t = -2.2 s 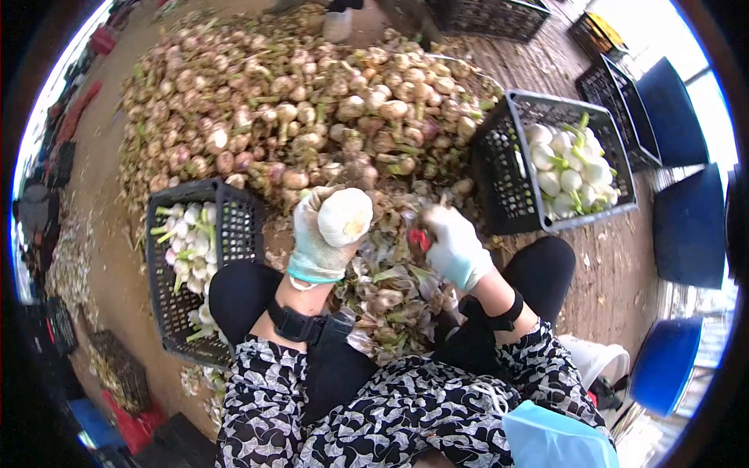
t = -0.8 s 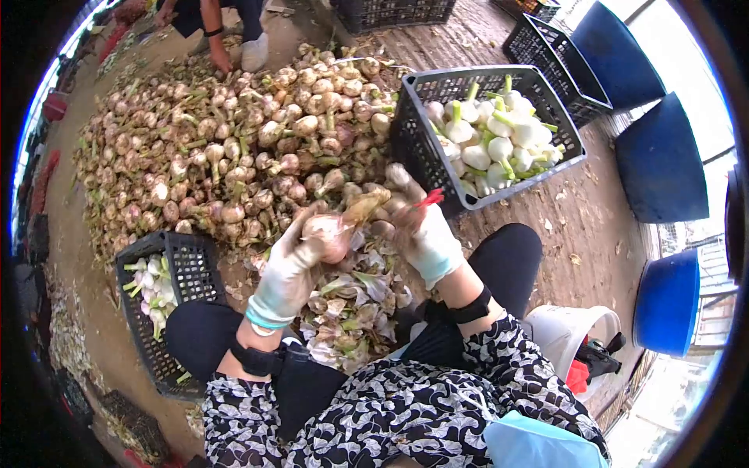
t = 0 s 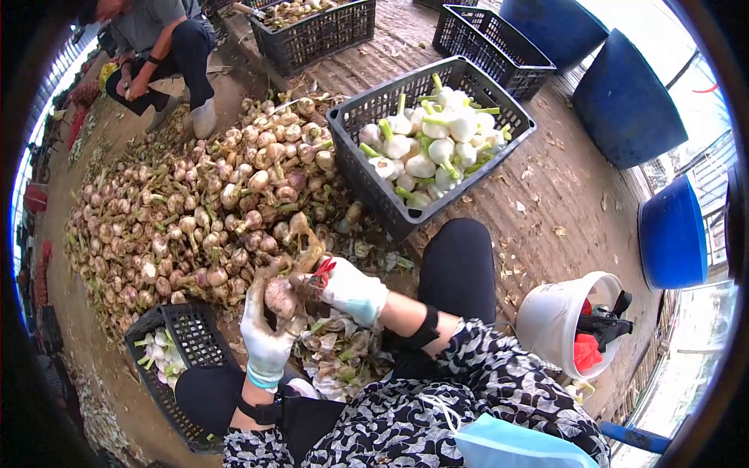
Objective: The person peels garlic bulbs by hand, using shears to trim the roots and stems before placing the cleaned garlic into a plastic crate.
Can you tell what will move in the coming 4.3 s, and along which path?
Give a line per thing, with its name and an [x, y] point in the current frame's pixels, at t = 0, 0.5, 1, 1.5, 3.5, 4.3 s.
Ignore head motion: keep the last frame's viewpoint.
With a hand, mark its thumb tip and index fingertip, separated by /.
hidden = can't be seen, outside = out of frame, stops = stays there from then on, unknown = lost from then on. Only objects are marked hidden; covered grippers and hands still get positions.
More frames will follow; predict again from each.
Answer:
red-handled shears: [320, 273] [376, 164] [372, 153] [321, 249] [291, 257] [295, 311]
large long-stemmed garlic bulb: [282, 295] [259, 298] [248, 295] [234, 297] [245, 304] [223, 313]
left hand: [303, 314]/[264, 272] [261, 309]/[248, 285] [247, 308]/[235, 281] [248, 318]/[220, 278] [214, 297]/[245, 285] [200, 296]/[219, 289]
right hand: [305, 277]/[311, 276] [394, 160]/[391, 155] [387, 145]/[387, 140] [284, 266]/[277, 258] [273, 311]/[269, 287] [282, 314]/[291, 296]

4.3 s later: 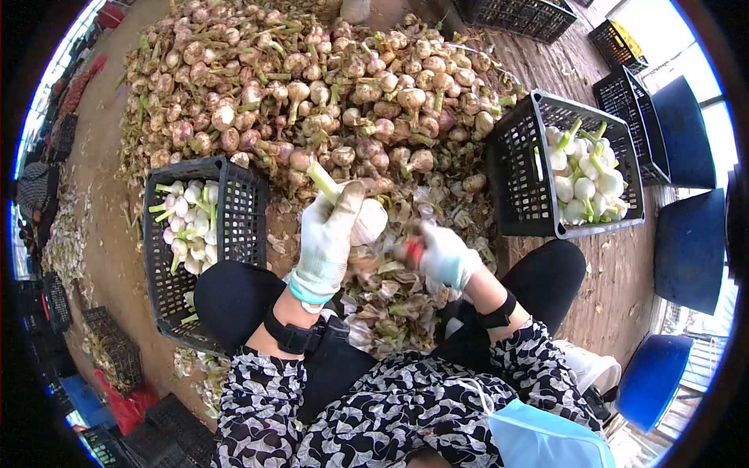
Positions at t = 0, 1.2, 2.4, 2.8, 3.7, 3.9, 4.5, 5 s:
red-handled shears: [413, 252] [430, 212] [468, 221] [415, 247] [458, 176] [448, 174] [453, 158] [417, 159]
large long-stemmed garlic bulb: [364, 220] [389, 226] [386, 220] [368, 211] hidden hidden hidden hidden
left hand: [352, 186]/[366, 188] [375, 199]/[384, 197] [353, 168]/[400, 196] [328, 170]/[346, 174] [330, 174]/[344, 170] [343, 181]/[351, 174] [357, 179]/[362, 172] [332, 186]/[340, 177]
right hand: [400, 248]/[414, 233] [424, 224]/[415, 219] [417, 248]/[414, 210] [416, 256]/[416, 243] [452, 189]/[459, 189] [447, 183]/[458, 185] [453, 163]/[452, 150] [421, 165]/[438, 149]

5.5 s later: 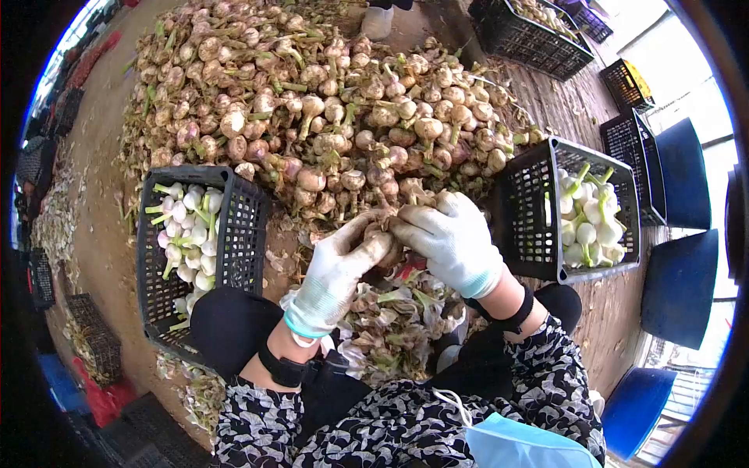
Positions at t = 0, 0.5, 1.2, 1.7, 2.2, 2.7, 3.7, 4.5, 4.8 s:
red-handled shears: [406, 269] [463, 258] [483, 256] [470, 252] [480, 245] [490, 253] [463, 267] [523, 218] [485, 250]
short-stemmed garlic bulb: [380, 236] [404, 243] [407, 251] [405, 243] [412, 251] [419, 248] [419, 253] [411, 271] [419, 266]
left hand: [382, 239]/[382, 217] [423, 268]/[399, 214] [435, 279]/[403, 211] [435, 275]/[401, 215] [448, 294]/[402, 216] [442, 289]/[405, 209] [414, 243]/[427, 239] [419, 290]/[419, 240] [430, 297]/[423, 235]
right hand: [433, 240]/[406, 224] [431, 236]/[429, 217] [461, 266]/[434, 227] [433, 247]/[429, 219] [444, 256]/[432, 234] [472, 258]/[447, 224] [436, 262]/[446, 238] [500, 212]/[490, 204] [446, 247]/[441, 245]

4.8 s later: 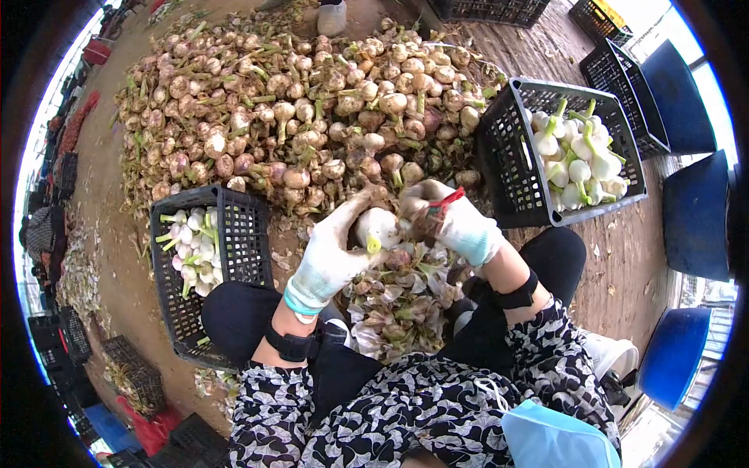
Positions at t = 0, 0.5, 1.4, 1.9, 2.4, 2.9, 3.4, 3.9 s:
red-handled shears: [445, 201] [439, 205] [420, 193] [417, 188] [384, 255] [411, 268] [460, 214] [442, 215]
short-stemmed garlic bulb: [377, 228] [374, 226] [361, 214] [329, 226] hidden hidden hidden hidden
round pinkish garlic bulb: [398, 260] [398, 260] [398, 260] [392, 260] [385, 261] [377, 261] [384, 222] [372, 225]
left hand: [393, 257]/[378, 199] [383, 248]/[375, 205] [327, 206]/[347, 181] [301, 211]/[321, 191] [224, 211]/[195, 200] [357, 228]/[374, 222] [388, 243]/[365, 191] [388, 247]/[360, 191]
right hand: [399, 205]/[402, 206] [404, 210]/[410, 218] [401, 193]/[402, 187] [379, 207]/[371, 207] [399, 257]/[398, 245] [413, 252]/[388, 213] [416, 221]/[408, 203] [401, 224]/[401, 198]

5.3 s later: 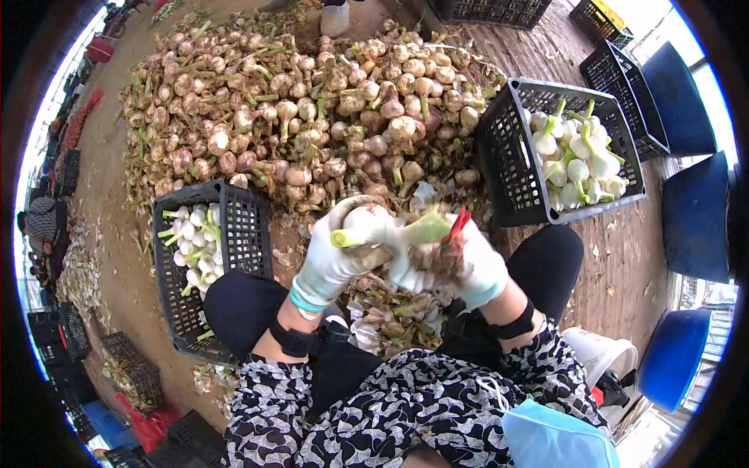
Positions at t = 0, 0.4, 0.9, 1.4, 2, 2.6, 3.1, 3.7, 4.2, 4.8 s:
red-handled shears: [456, 225] [443, 213] [416, 241] [416, 232] [419, 214] [473, 191] [433, 234] [476, 173] [511, 197] [484, 212]
round pinkish garlic bulb: [367, 226] [379, 241] [379, 236] [369, 231] [370, 220] [381, 222] [423, 170] [580, 172] stops
small green-stemmed garlic bulb: hidden hidden hidden hidden hidden hidden hidden [446, 172] [430, 207] [431, 224]
left hand: [387, 250]/[375, 201] [391, 264]/[383, 204] [387, 260]/[386, 211] [362, 217]/[361, 188] [349, 207]/[369, 202] [379, 183]/[394, 180] [431, 136]/[443, 139] [400, 184]/[408, 178] [430, 215]/[421, 189] [443, 247]/[431, 200]
right hand: [456, 223]/[420, 219] [413, 228]/[414, 217] [403, 234]/[413, 221] [382, 236]/[392, 223] [399, 208]/[401, 203] [447, 193]/[437, 197] [442, 233]/[451, 231] [459, 180]/[449, 168] [480, 190]/[464, 184] [451, 225]/[445, 206]

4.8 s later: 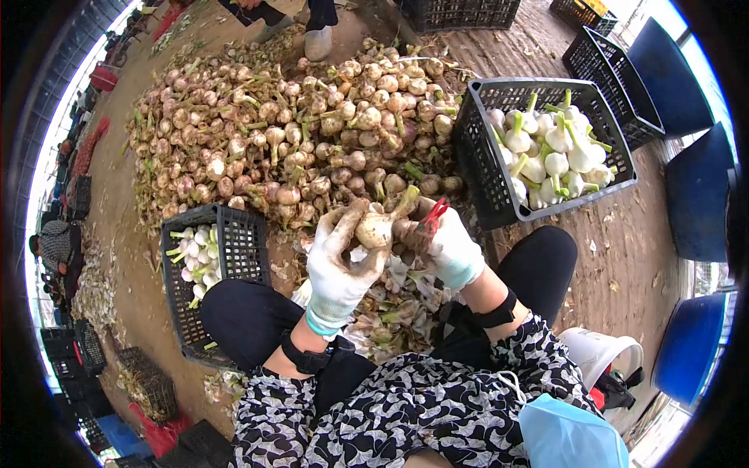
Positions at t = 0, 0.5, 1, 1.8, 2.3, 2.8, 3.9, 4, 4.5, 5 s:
red-handled shears: [433, 214] [410, 210] [419, 200] [436, 193] [420, 202] [427, 212] [402, 222] [431, 184] [404, 219] [405, 198]
small green-stemmed garlic bulb: [374, 229] [365, 233] [339, 219] [376, 206] [370, 208] [365, 217] [367, 218] [360, 216] [353, 225] [171, 238]
left hand: [383, 249]/[364, 207] [367, 249]/[346, 207] [323, 220]/[332, 198] [357, 193]/[385, 200] [389, 217]/[373, 185] [368, 230]/[360, 193] [364, 215]/[369, 191] [344, 206]/[358, 187] [339, 204]/[357, 193] [182, 216]/[158, 222]
right hand: [397, 229]/[397, 212] [393, 225]/[383, 215] [377, 224]/[373, 217] [399, 208]/[393, 194] [398, 209]/[395, 207] [402, 223]/[406, 214] [386, 211]/[393, 202] [402, 193]/[403, 190] [384, 213]/[385, 196] [416, 204]/[426, 193]

